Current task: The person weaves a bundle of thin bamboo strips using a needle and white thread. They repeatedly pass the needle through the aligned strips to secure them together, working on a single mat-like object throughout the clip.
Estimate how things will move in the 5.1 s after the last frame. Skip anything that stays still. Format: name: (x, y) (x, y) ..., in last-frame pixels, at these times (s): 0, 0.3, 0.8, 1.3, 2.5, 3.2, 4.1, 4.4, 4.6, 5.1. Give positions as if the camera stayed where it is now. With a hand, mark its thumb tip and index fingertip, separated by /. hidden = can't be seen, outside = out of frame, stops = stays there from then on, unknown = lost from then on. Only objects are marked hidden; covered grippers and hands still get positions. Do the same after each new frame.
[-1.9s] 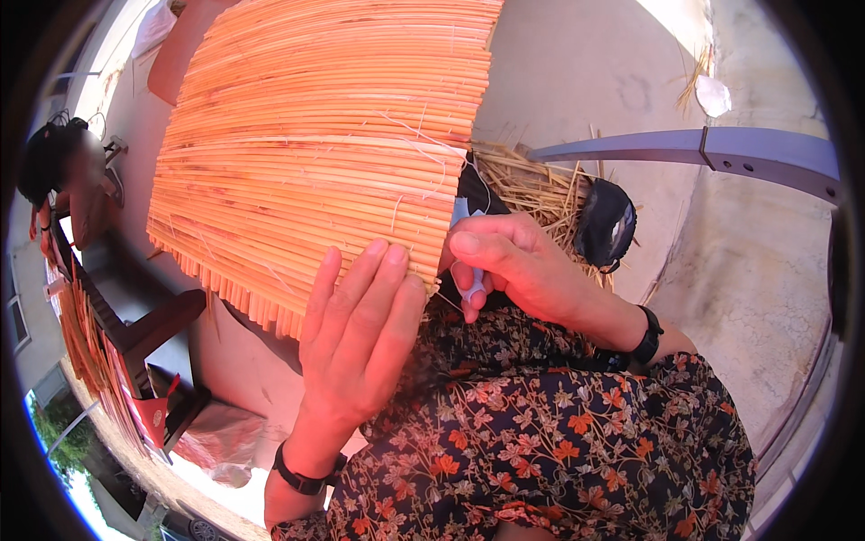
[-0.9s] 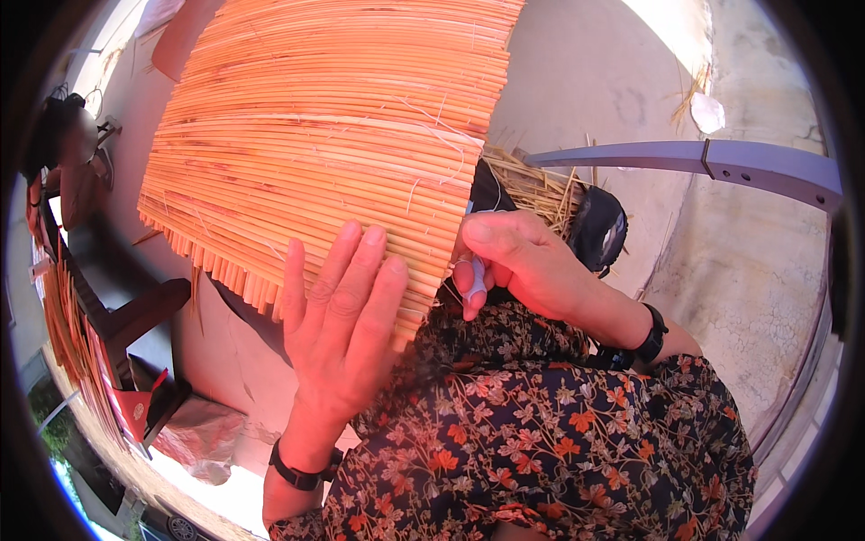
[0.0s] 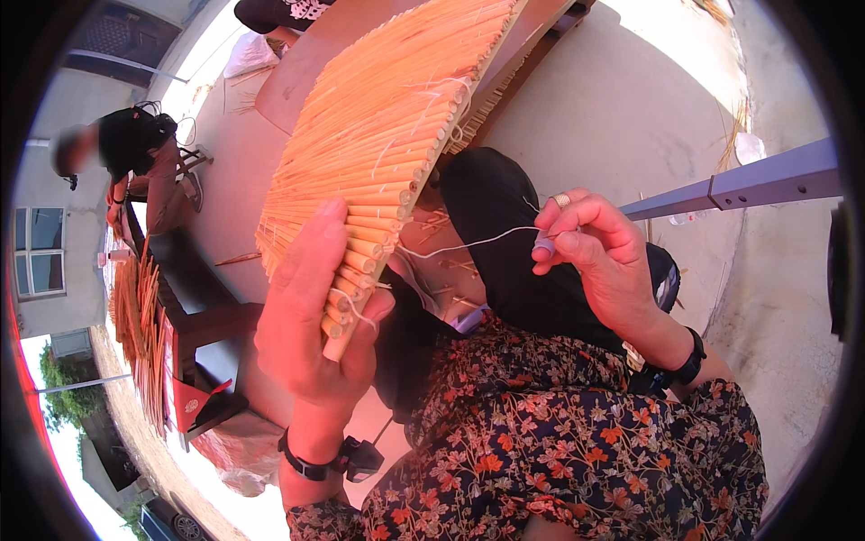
bamboo strip mat: (372, 142) (159, 160) (111, 203) (102, 209) (117, 186) (119, 180) (449, 265) (445, 267) (442, 267) (424, 253)
metal sewing needle: (532, 207) (341, 346) (73, 363) (85, 338) (104, 312) (106, 314) hidden hidden hidden hidden
white thread: (466, 243) (219, 286) (121, 404) (150, 398) (194, 396) (214, 389) hidden hidden hidden hidden
left hand: (377, 286)/(330, 221) (91, 335)/(106, 263) (82, 386)/(87, 312) (73, 383)/(80, 308) (81, 378)/(92, 284) (86, 381)/(86, 288) (465, 411)/(445, 390) (451, 415)/(434, 390) (444, 413)/(428, 391) (440, 402)/(418, 369)
right hand: (562, 235)/(554, 231) (405, 322)/(398, 320) (124, 362)/(92, 358) (136, 344)/(98, 329) (170, 317)/(116, 303) (164, 320)/(128, 304) (515, 386)/(498, 386) (495, 382)/(482, 370) (491, 386)/(474, 367) (489, 375)/(474, 371)

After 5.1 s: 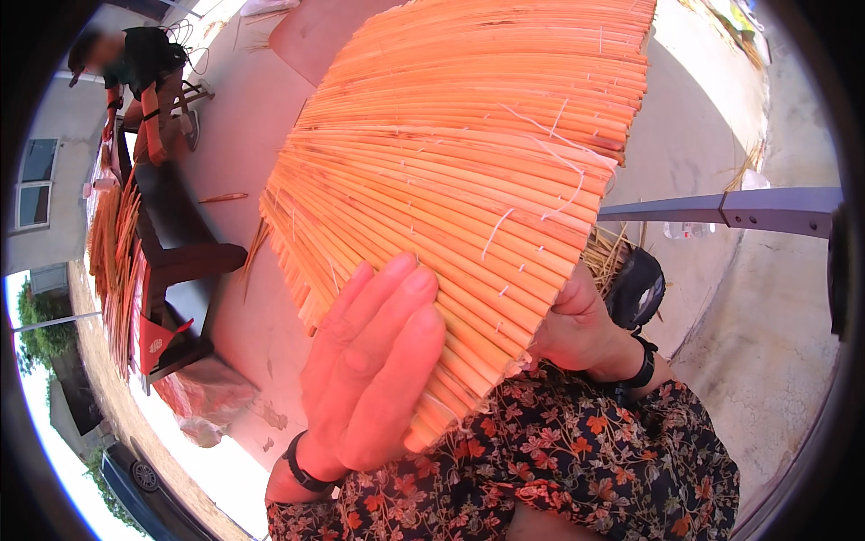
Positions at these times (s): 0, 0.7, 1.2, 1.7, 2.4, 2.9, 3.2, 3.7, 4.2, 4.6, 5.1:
bamboo strip mat: (453, 183) (441, 177) (451, 187) (445, 173) (450, 171) (440, 173) (434, 178) (418, 172) (430, 143) (438, 132) (430, 143)
metal sewing needle: hidden hidden hidden hidden hidden hidden hidden hidden (470, 279) (475, 270) (421, 189)
left hand: (441, 355)/(426, 310) (454, 355)/(439, 293) (457, 340)/(461, 299) (454, 335)/(463, 287) (470, 325)/(474, 275) (465, 321)/(463, 270) (456, 316)/(461, 269) (452, 331)/(453, 271) (456, 283)/(459, 270) (463, 275)/(463, 267) (408, 179)/(409, 191)
right hand: (496, 333)/(478, 326) (492, 312)/(475, 317) (509, 311)/(489, 299) (512, 306)/(473, 288) (535, 262)/(487, 233) (540, 281)/(525, 273) (511, 279)/(503, 283) (523, 277)/(521, 244) (478, 284)/(471, 304) (475, 277)/(462, 282) (496, 278)/(495, 269)

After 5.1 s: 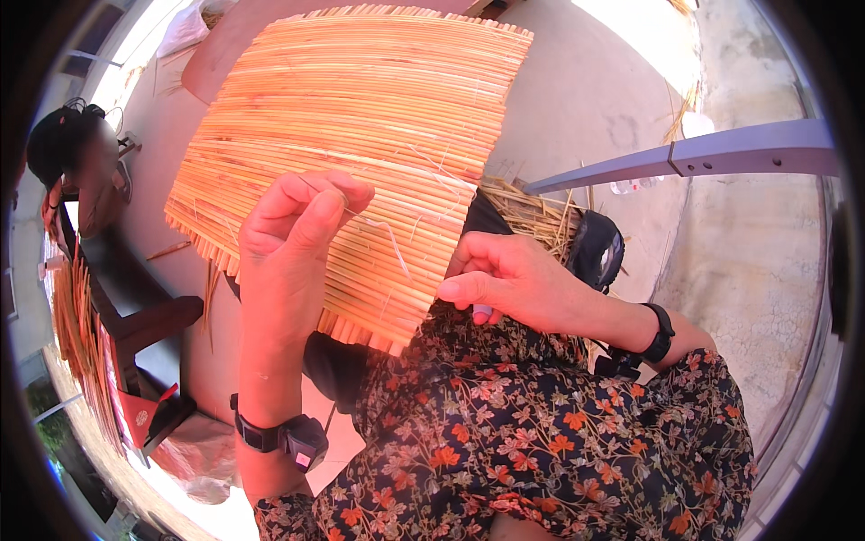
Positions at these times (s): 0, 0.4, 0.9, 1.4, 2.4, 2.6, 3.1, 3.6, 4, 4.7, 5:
bamboo strip mat: (351, 156) (310, 152) (349, 157) (347, 162) (351, 184) (349, 187) (352, 193) (350, 193) (301, 200) hidden hidden
metal sewing needle: (347, 210) (318, 213) (362, 175) (388, 153) (433, 265) (434, 273) (435, 277) (408, 278) (384, 279) hidden hidden
white thread: (395, 243) (378, 308) (400, 150) (309, 176) (324, 192) (323, 194) (327, 197) (326, 201) (282, 209) hidden hidden
left hand: (332, 202)/(336, 214) (341, 230)/(333, 208) (420, 247)/(417, 241) (357, 187)/(371, 199) (385, 294)/(395, 257) (386, 298)/(398, 260) (388, 302)/(401, 266) (387, 306)/(400, 271) (344, 300)/(348, 263) unknown
right hand: (448, 281)/(446, 271) (370, 243)/(366, 238) outside (394, 148)/(401, 155) (474, 257)/(453, 251) (482, 264)/(469, 260) (491, 266)/(471, 255) (460, 266)/(470, 248) (417, 241)/(415, 245) unknown

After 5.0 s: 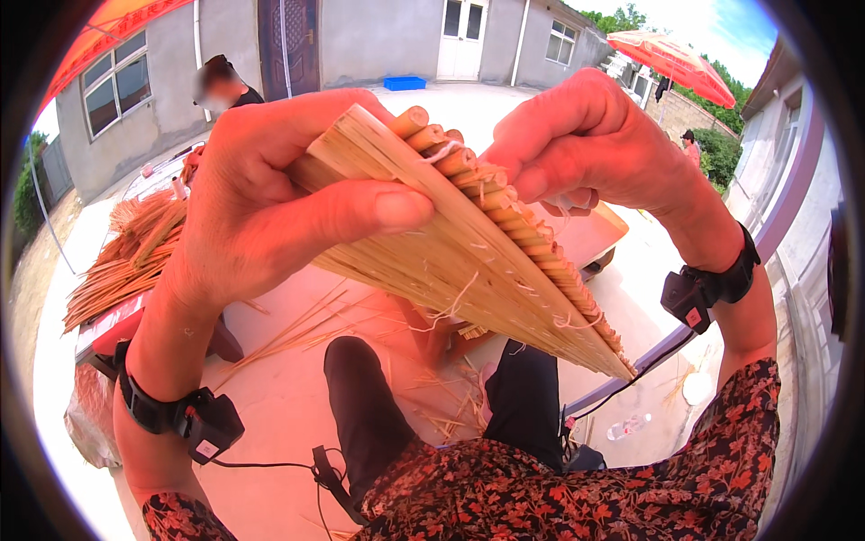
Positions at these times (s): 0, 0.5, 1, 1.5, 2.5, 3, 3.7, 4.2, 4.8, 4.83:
bamboo strip mat: (453, 250) (483, 205) (488, 193) (483, 204) (493, 187) (505, 182) (488, 191) (408, 211) (400, 218) (395, 215)
metal sewing needle: hidden hidden hidden hidden hidden hidden (487, 120) (281, 182) (165, 92) (158, 86)
left hand: (422, 211)/(397, 169) (502, 144)/(486, 108) (489, 89)/(461, 104) (510, 96)/(480, 114) (532, 84)/(503, 103) (539, 83)/(499, 100) (502, 84)/(499, 95) (256, 139)/(266, 118) (163, 94)/(184, 71) (152, 93)/(173, 73)
right hand: (516, 188)/(488, 184) (544, 160)/(524, 157) (555, 141)/(524, 133) (550, 145)/(526, 137) (568, 127)/(549, 122) (570, 140)/(549, 108) (521, 161)/(510, 75) (501, 266)/(508, 188) (508, 228)/(498, 201) (490, 224)/(486, 202)

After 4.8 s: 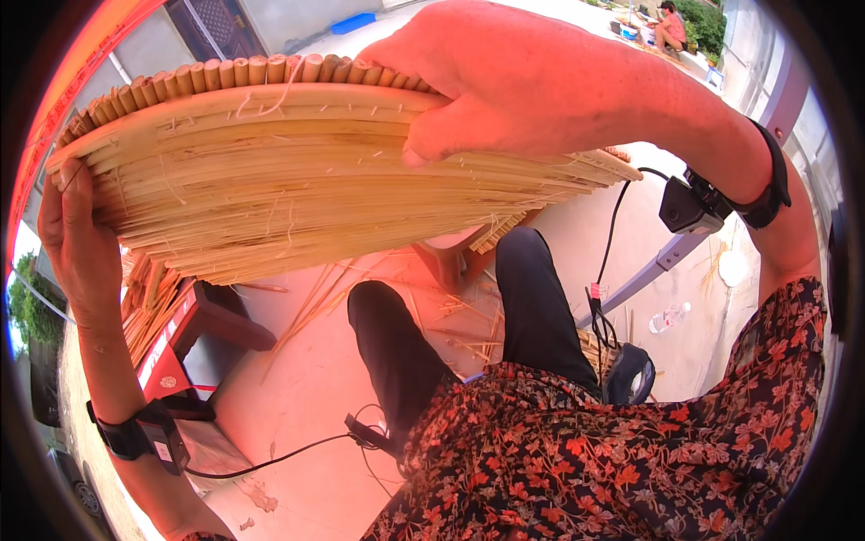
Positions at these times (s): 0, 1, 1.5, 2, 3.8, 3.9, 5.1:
bamboo strip mat: (311, 169) (391, 159) (468, 193) (467, 208) (448, 162) (448, 165) (463, 194)
metal sewing needle: (74, 173) hidden hidden hidden (613, 227) (611, 223) (576, 288)
white thread: hidden (353, 178) (438, 264) (435, 257) (547, 256) (550, 254) (557, 299)
left hand: (72, 183)/(82, 154) (330, 222)/(308, 186) (491, 301)/(504, 282) (504, 314)/(494, 276) (494, 281)/(450, 211) (497, 284)/(456, 215) (509, 309)/(494, 267)
right hand: (395, 143)/(401, 116) (503, 116)/(500, 101) (576, 217)/(576, 205) (528, 318)/(515, 285) (634, 212)/(623, 221) (632, 211)/(620, 222) (588, 271)/(585, 280)

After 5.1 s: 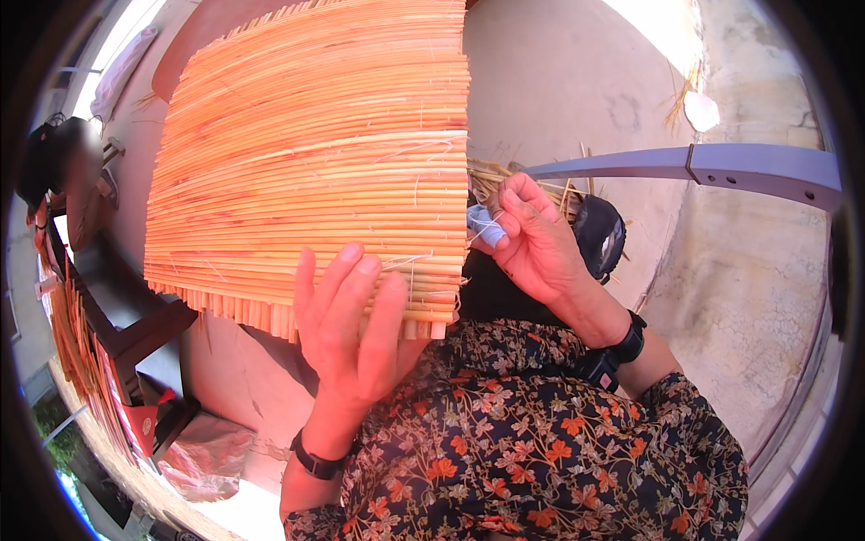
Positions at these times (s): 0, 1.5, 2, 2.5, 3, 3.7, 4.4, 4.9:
bamboo strip mat: (322, 169) (34, 180) hidden hidden hidden hidden (219, 140) (298, 168)
metal sewing needle: (501, 212) (156, 314) hidden hidden hidden hidden (377, 312) hidden
white thread: (480, 230) (287, 465) hidden hidden hidden hidden (372, 451) (395, 435)
right hand: (512, 188)/(510, 200) (231, 304)/(229, 299) unknown

